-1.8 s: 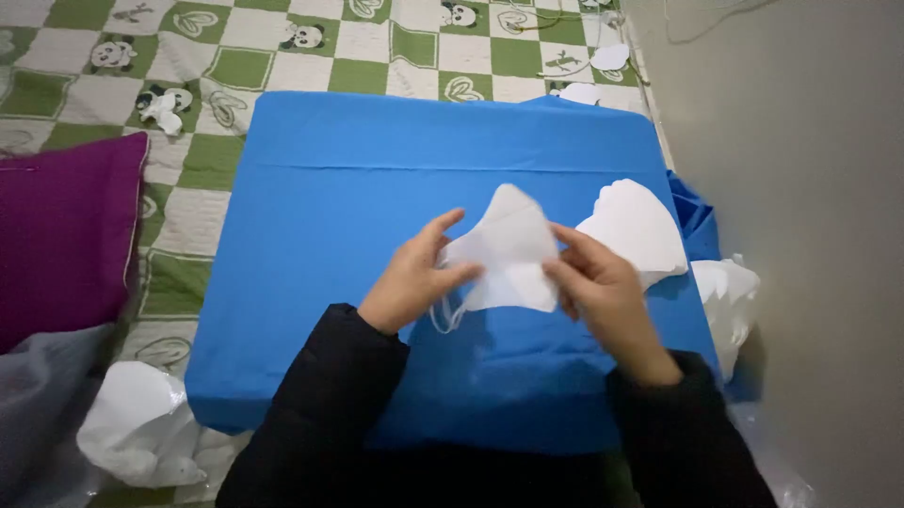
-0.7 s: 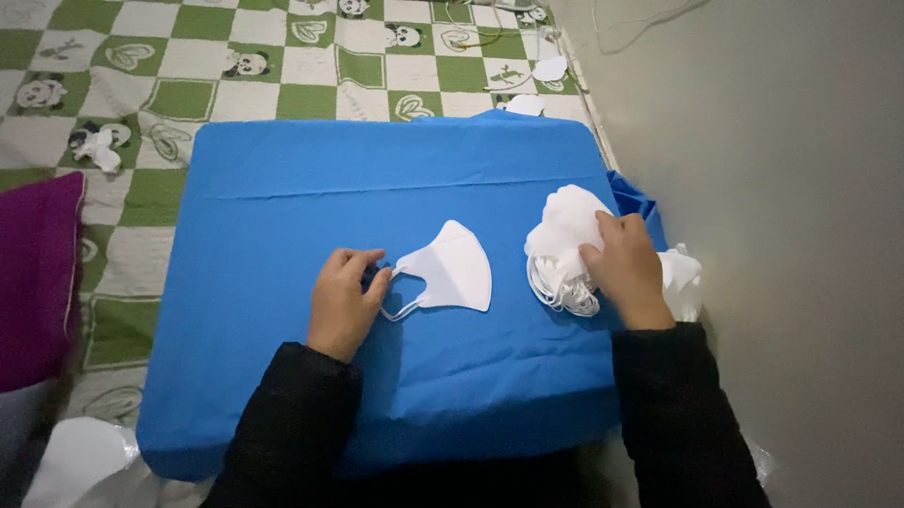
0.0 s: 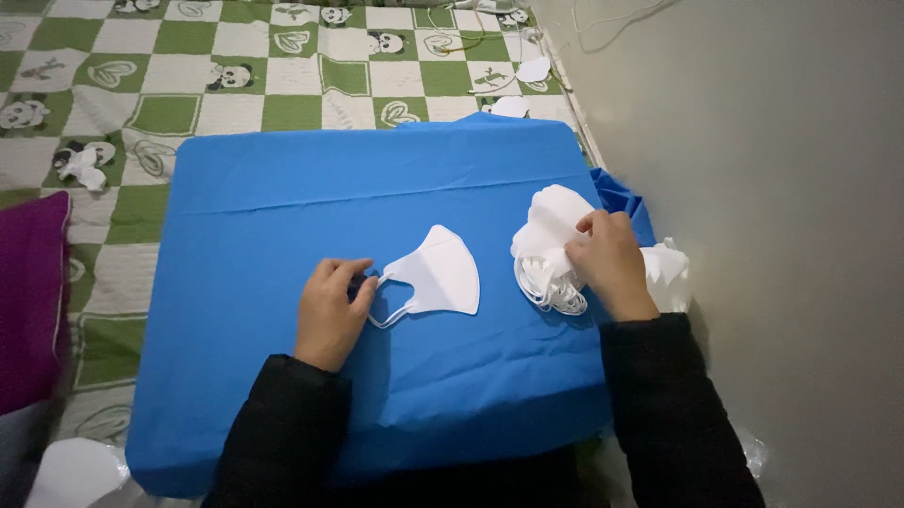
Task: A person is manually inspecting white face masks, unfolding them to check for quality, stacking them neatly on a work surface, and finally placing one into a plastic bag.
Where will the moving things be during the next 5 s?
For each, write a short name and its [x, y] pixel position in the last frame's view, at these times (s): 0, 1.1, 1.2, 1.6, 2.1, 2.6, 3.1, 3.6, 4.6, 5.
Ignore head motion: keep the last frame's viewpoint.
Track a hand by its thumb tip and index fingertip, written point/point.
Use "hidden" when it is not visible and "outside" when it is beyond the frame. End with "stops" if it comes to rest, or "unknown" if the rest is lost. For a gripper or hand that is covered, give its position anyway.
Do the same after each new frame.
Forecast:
white face mask: [557, 226] [437, 266] [437, 268] [441, 271] [437, 275] [433, 274] [437, 271] [437, 271] hidden hidden
white face mask: hidden [557, 230] [557, 230] [557, 230] [557, 230] [557, 230] [557, 230] [559, 225] [445, 265] [438, 269]
left hand: [371, 278]/[370, 265] [380, 277]/[378, 254] [375, 278]/[374, 256] [379, 278]/[377, 256] [368, 288]/[378, 274] [366, 292]/[380, 274] [372, 279]/[370, 260] [375, 281]/[373, 264] [405, 307]/[388, 246] [379, 281]/[376, 256]
right hand: [571, 243]/[583, 228] [474, 273]/[474, 229] [472, 273]/[470, 233] [475, 275]/[469, 245] [466, 283]/[461, 265] [462, 280]/[452, 267] [560, 238]/[565, 219] [570, 247]/[597, 212] [489, 273]/[486, 249] [479, 270]/[475, 241]

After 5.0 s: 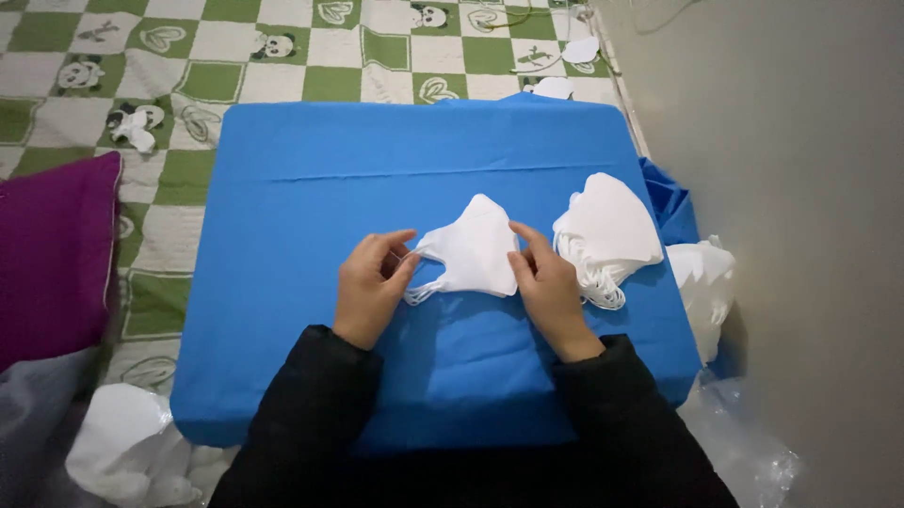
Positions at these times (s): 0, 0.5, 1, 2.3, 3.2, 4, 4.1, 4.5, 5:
white face mask: [613, 219] [613, 219] [613, 219] [607, 210] [477, 247] stops
right hand: [516, 254]/[513, 224] [501, 256]/[495, 238] [624, 222]/[631, 204] [648, 209]/[642, 204] [522, 247]/[524, 218] [508, 258]/[504, 244] [538, 244]/[534, 227] [609, 229]/[635, 199] [610, 227]/[630, 207]

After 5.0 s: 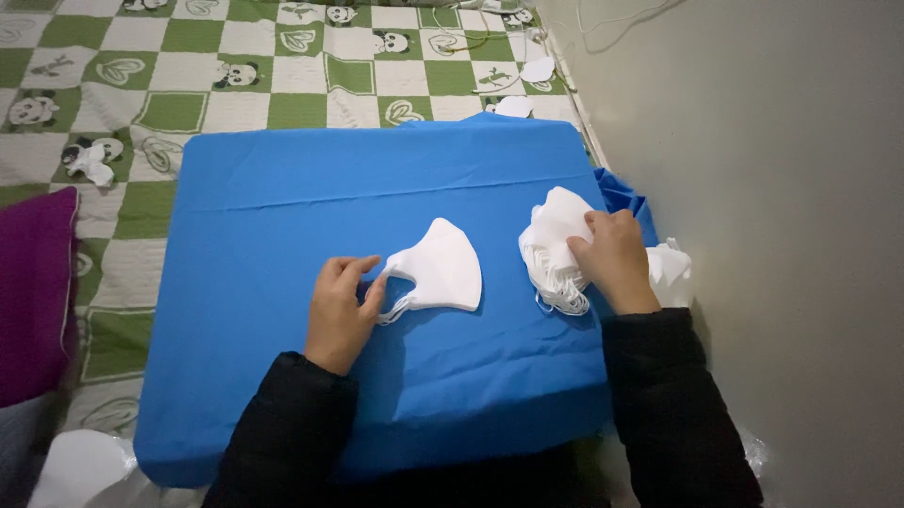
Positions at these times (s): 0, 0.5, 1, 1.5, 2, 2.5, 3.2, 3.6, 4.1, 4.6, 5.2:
white face mask: [562, 226] [562, 225] [563, 225] [562, 225] [441, 249] [437, 265] [438, 268] [436, 267] [444, 268] stops
left hand: [383, 279]/[377, 262] [382, 278]/[377, 263] [383, 280]/[380, 263] [383, 278]/[381, 265] [402, 292]/[381, 235] [380, 274]/[383, 250] [387, 287]/[383, 265] [386, 286]/[383, 266] [385, 289]/[384, 268] [383, 276]/[372, 250] [382, 278]/[374, 255]
right hand: [571, 236]/[589, 216] [569, 242]/[597, 213] [571, 242]/[591, 224] [574, 234]/[593, 192] [499, 260]/[475, 224] [474, 267]/[464, 247] [476, 274]/[468, 253] [459, 273]/[463, 263] [483, 254]/[484, 260] [864, 378]/[862, 392] [820, 469]/[808, 447]

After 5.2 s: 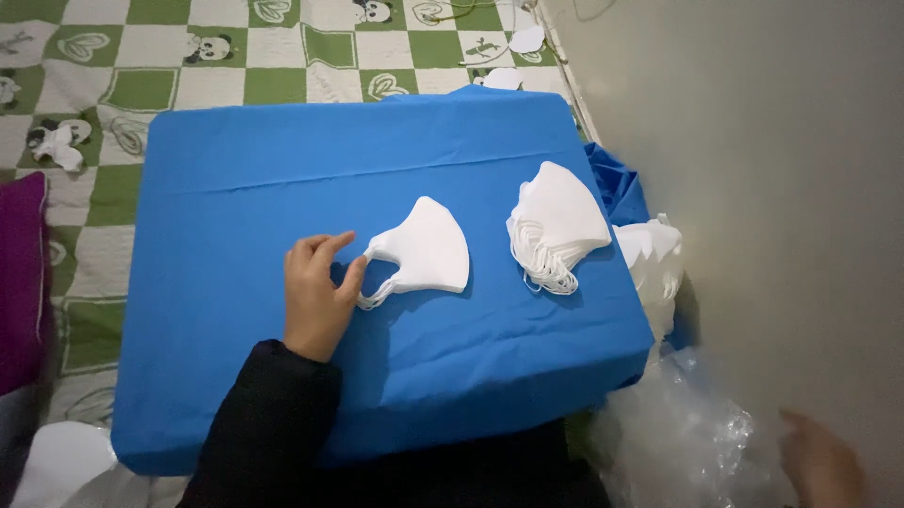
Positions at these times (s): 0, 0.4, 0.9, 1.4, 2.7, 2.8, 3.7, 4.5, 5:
white face mask: [562, 207] [562, 207] [558, 199] [534, 191] [419, 245] [419, 245] [422, 246] hidden hidden
white face mask: hidden hidden hidden hidden [559, 205] [559, 205] [553, 201] [420, 242] [420, 248]
left hand: [361, 260]/[352, 235] [357, 252]/[352, 235] [361, 257]/[354, 236] [375, 260]/[364, 228] [361, 271]/[364, 250] [370, 270]/[363, 248] [362, 257]/[355, 235] [364, 260]/[360, 229] [361, 269]/[365, 247]
right hand: [801, 436]/[790, 415] [591, 223]/[618, 192] [566, 211]/[597, 182] [579, 205]/[569, 197] [458, 253]/[445, 236] [458, 252]/[450, 235] [584, 205]/[595, 192] [463, 242]/[459, 209] [454, 250]/[441, 236]

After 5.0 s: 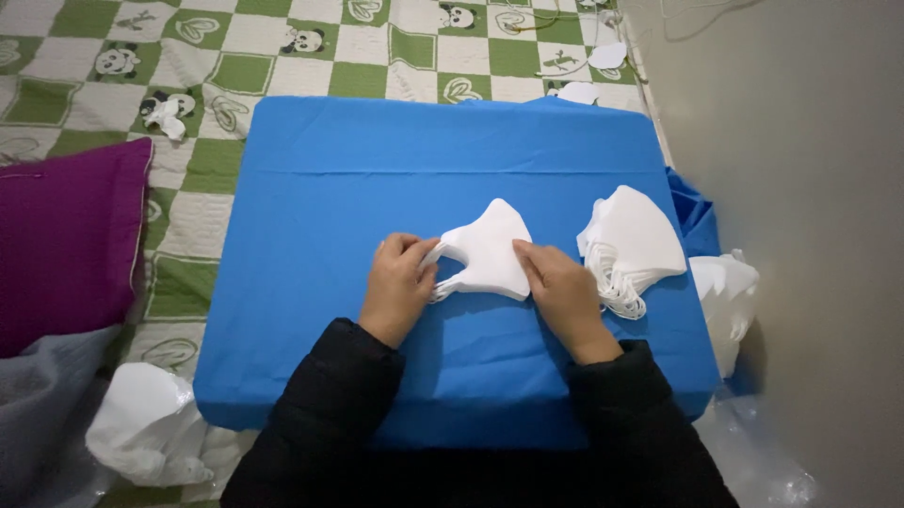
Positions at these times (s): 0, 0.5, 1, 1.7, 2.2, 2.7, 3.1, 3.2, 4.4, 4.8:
white face mask: [636, 231] [636, 231] [632, 227] [514, 238] [492, 251] stops
left hand: [429, 264]/[436, 244] [437, 257]/[433, 239] [429, 250]/[432, 235] [459, 269]/[438, 211] [431, 257]/[436, 232] [437, 266]/[439, 241] [435, 255]/[430, 235] stops
right hand: [523, 258]/[512, 242] [587, 240]/[585, 222] [636, 234]/[672, 214] [561, 250]/[561, 215] [530, 248]/[521, 221] [528, 259]/[514, 245] [645, 237]/[681, 207] [641, 238]/[681, 212] [658, 232]/[663, 219] [664, 227]/[667, 219]

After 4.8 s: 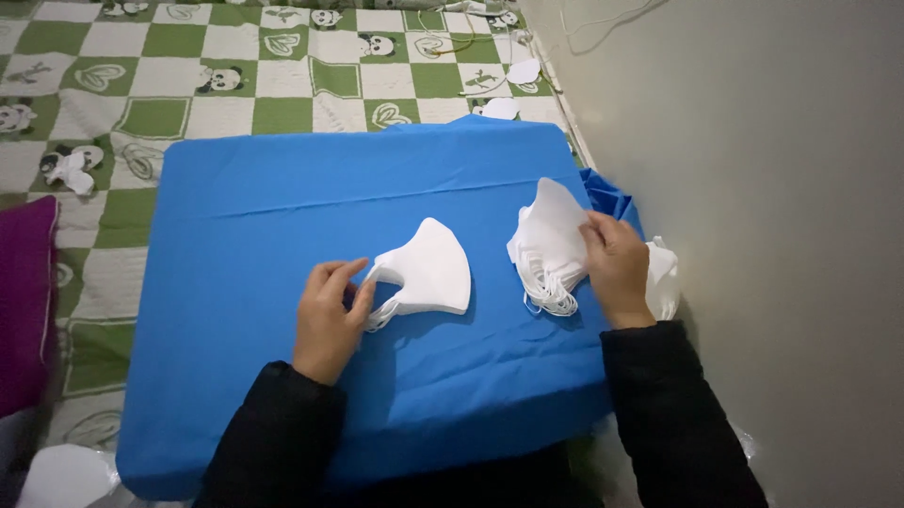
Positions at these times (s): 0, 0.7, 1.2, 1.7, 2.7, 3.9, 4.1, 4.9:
white face mask: [555, 226] [441, 266] [424, 264] [424, 270] [431, 270] hidden hidden hidden
white face mask: hidden [554, 238] [554, 238] [554, 238] [553, 236] [418, 259] [418, 267] [420, 272]
left hand: [369, 282]/[363, 262] [401, 304]/[367, 233] [369, 279]/[351, 239] [364, 292]/[375, 265] [375, 286]/[369, 262] [368, 281]/[355, 244] [368, 281]/[364, 253] [370, 295]/[376, 274]
right hand: [582, 226]/[584, 219] [499, 264]/[494, 227] [470, 264]/[457, 239] [462, 277]/[451, 259] [562, 243]/[588, 217] [469, 256]/[470, 232] [465, 259]/[457, 234] [465, 273]/[449, 261]

